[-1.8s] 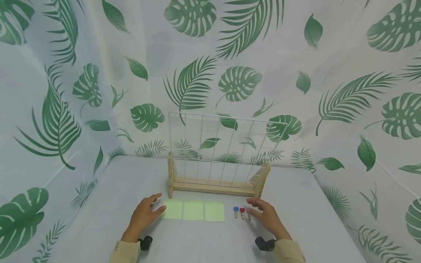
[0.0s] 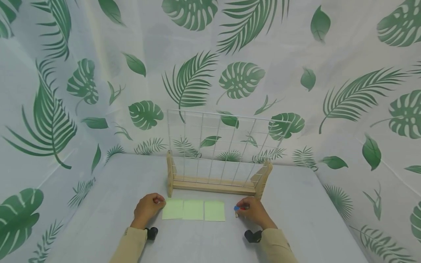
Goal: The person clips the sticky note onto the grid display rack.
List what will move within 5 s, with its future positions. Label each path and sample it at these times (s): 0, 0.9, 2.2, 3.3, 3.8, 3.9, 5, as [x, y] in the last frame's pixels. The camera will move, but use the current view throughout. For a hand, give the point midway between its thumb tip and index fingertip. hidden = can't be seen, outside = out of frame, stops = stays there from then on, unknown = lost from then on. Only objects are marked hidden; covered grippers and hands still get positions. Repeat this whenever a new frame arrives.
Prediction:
light green sticky note: [173, 210] [168, 205] [173, 194] [179, 184] [181, 180] [182, 179] [186, 176]
wooden clip with blue heart: [236, 210] [239, 202] [236, 189] [231, 181] [229, 178] [228, 177] [220, 171]
left hand: [171, 202] [166, 195] [172, 183] [178, 171] [179, 167] [181, 167] [185, 163]
right hand: [244, 209] [245, 201] [243, 188] [238, 180] [236, 177] [236, 176] [228, 169]

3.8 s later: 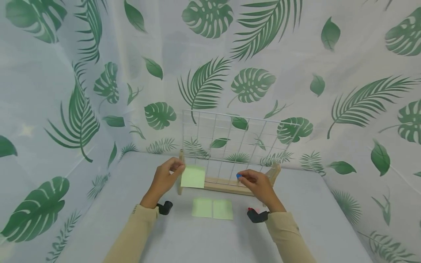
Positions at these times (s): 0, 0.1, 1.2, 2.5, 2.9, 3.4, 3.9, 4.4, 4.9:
light green sticky note: [193, 177] [194, 176] [198, 173] [198, 167] [197, 165] [196, 162] [197, 158] [198, 154] [199, 151]
wooden clip with blue heart: [238, 178] [238, 177] [230, 170] [229, 161] [227, 159] [227, 157] [225, 152] [224, 149] [221, 144]
left hand: [192, 165] [193, 165] [197, 161] [196, 156] [195, 154] [194, 150] [195, 145] [196, 141] [198, 138]
right hand: [245, 177] [245, 175] [238, 169] [236, 160] [235, 158] [234, 156] [233, 150] [231, 147] [229, 142]

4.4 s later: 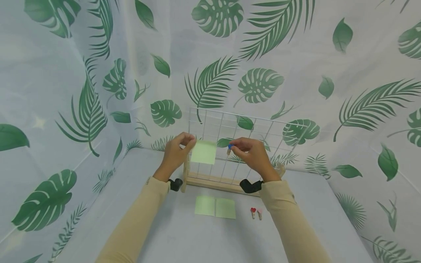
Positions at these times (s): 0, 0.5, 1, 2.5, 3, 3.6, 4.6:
light green sticky note: [204, 153] [205, 149] [208, 147] [209, 136] [209, 135] stops
wooden clip with blue heart: [230, 148] [227, 143] [226, 141] [217, 124] [213, 124] stops
left hand: [202, 140] [204, 137] [207, 134] [208, 124] [209, 124] [207, 126] [208, 140]
right hand: [237, 146] [236, 141] [234, 139] [227, 123] [222, 121] [227, 119] [233, 139]

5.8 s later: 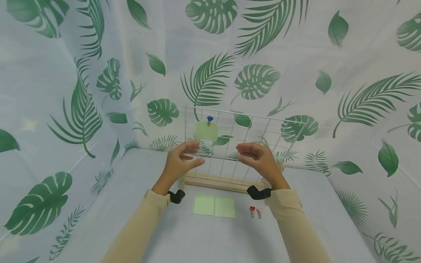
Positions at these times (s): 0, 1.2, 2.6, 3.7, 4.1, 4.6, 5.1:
left hand: [209, 152] [210, 164] [212, 176] [210, 186] [209, 188] [210, 190] [207, 193]
right hand: [245, 152] [252, 167] [254, 181] [258, 191] [259, 195] [260, 200] [261, 203]

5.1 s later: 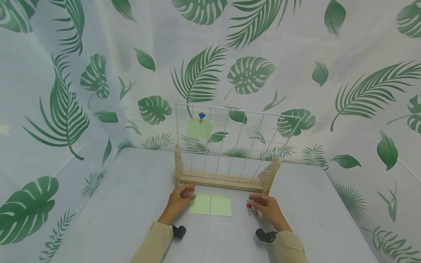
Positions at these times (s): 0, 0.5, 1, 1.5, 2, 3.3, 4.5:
light green sticky note: [200, 204] [200, 204] [200, 204] [200, 204] [198, 204] [203, 194] [209, 190]
wooden clip with red heart: [249, 208] [249, 208] [249, 208] [250, 208] [250, 206] [252, 192] [253, 183]
left hand: [203, 192] [201, 193] [200, 196] [199, 197] [198, 194] [202, 184] [209, 178]
right hand: [258, 201] [256, 204] [257, 206] [257, 207] [257, 207] [258, 193] [260, 182]

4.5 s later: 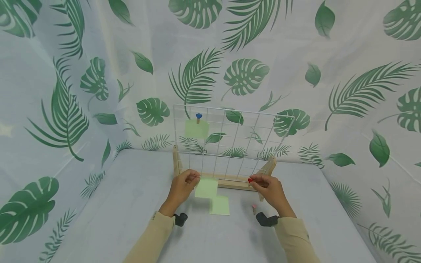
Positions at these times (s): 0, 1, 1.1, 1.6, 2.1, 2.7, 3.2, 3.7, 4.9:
light green sticky note: [207, 188] [208, 184] [209, 183] [211, 181] [213, 178] [213, 173] [216, 171] [217, 166] [219, 155]
wooden clip with red heart: [250, 181] [248, 178] [248, 177] [248, 173] [248, 170] [247, 167] [248, 165] [248, 163] [246, 157]
left hand: [207, 177] [208, 172] [209, 172] [210, 170] [212, 167] [212, 162] [215, 159] [216, 155] [218, 145]
right hand: [257, 181] [255, 177] [255, 176] [255, 171] [255, 168] [255, 166] [255, 165] [255, 164] [255, 156]

